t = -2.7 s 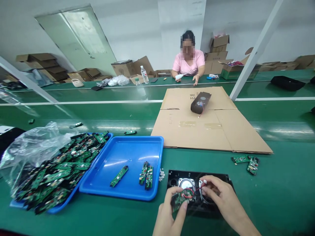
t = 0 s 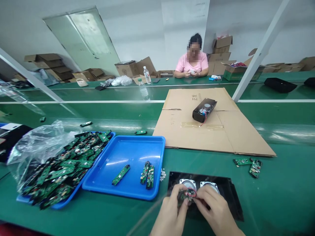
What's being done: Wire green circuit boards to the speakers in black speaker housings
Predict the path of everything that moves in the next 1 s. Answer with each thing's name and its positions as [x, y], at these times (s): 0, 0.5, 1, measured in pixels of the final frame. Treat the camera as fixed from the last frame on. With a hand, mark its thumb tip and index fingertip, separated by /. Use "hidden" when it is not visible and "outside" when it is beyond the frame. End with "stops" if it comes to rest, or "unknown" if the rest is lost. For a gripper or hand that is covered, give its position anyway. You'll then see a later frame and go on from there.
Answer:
red and black speaker wire with white connector: [193, 193] [194, 194] [201, 196]
right hand: [196, 198]/[193, 202] [196, 197]/[193, 201] [204, 199]/[202, 203]

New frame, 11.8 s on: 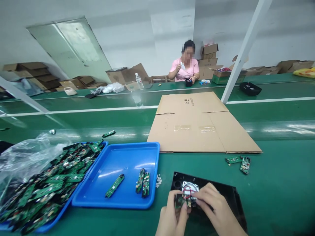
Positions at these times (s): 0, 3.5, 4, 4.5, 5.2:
green circuit board: [185, 201] [190, 195] [190, 198] [192, 200] [192, 203]
red and black speaker wire with white connector: [190, 192] [201, 197] stops
left hand: [187, 202]/[182, 196] [192, 199]/[189, 190] [192, 201]/[193, 192] unknown
right hand: [198, 199]/[191, 200] [206, 199]/[204, 206] [205, 204]/[200, 205] [202, 205]/[199, 205] [200, 207]/[195, 198]

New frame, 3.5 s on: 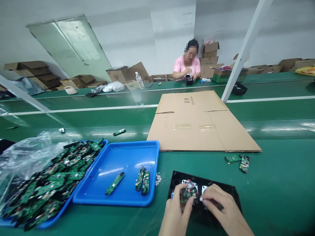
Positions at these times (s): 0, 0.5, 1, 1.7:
green circuit board: [188, 193] [189, 196] [190, 198] [190, 201]
right hand: [204, 197]/[202, 204] [203, 202]/[198, 202] [200, 202]/[198, 203] [198, 204]/[193, 196]

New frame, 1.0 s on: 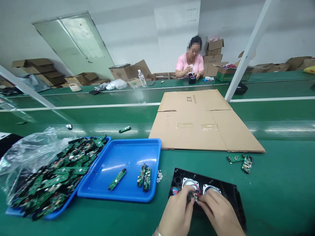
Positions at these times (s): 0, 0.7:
right hand: [201, 201]/[199, 201] [200, 203]/[194, 194]

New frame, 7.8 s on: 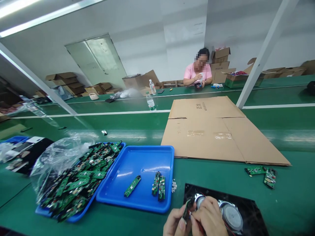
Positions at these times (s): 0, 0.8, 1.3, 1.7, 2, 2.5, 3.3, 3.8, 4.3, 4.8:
green circuit board: [188, 209] hidden hidden [199, 215] [201, 215] [201, 217] [204, 216] [204, 217] [200, 216] [201, 210]
red and black speaker wire with white connector: hidden hidden [212, 219] [207, 208] [208, 209] [209, 210] [210, 208] [211, 208] [210, 211] [216, 210]
right hand: [198, 213]/[195, 225] [228, 216]/[213, 210] [226, 220]/[217, 224] [213, 210]/[209, 215] [213, 213]/[211, 220] [214, 215]/[214, 224] [214, 213]/[208, 217] [213, 213]/[209, 217] [222, 209]/[211, 203] [225, 212]/[221, 215]

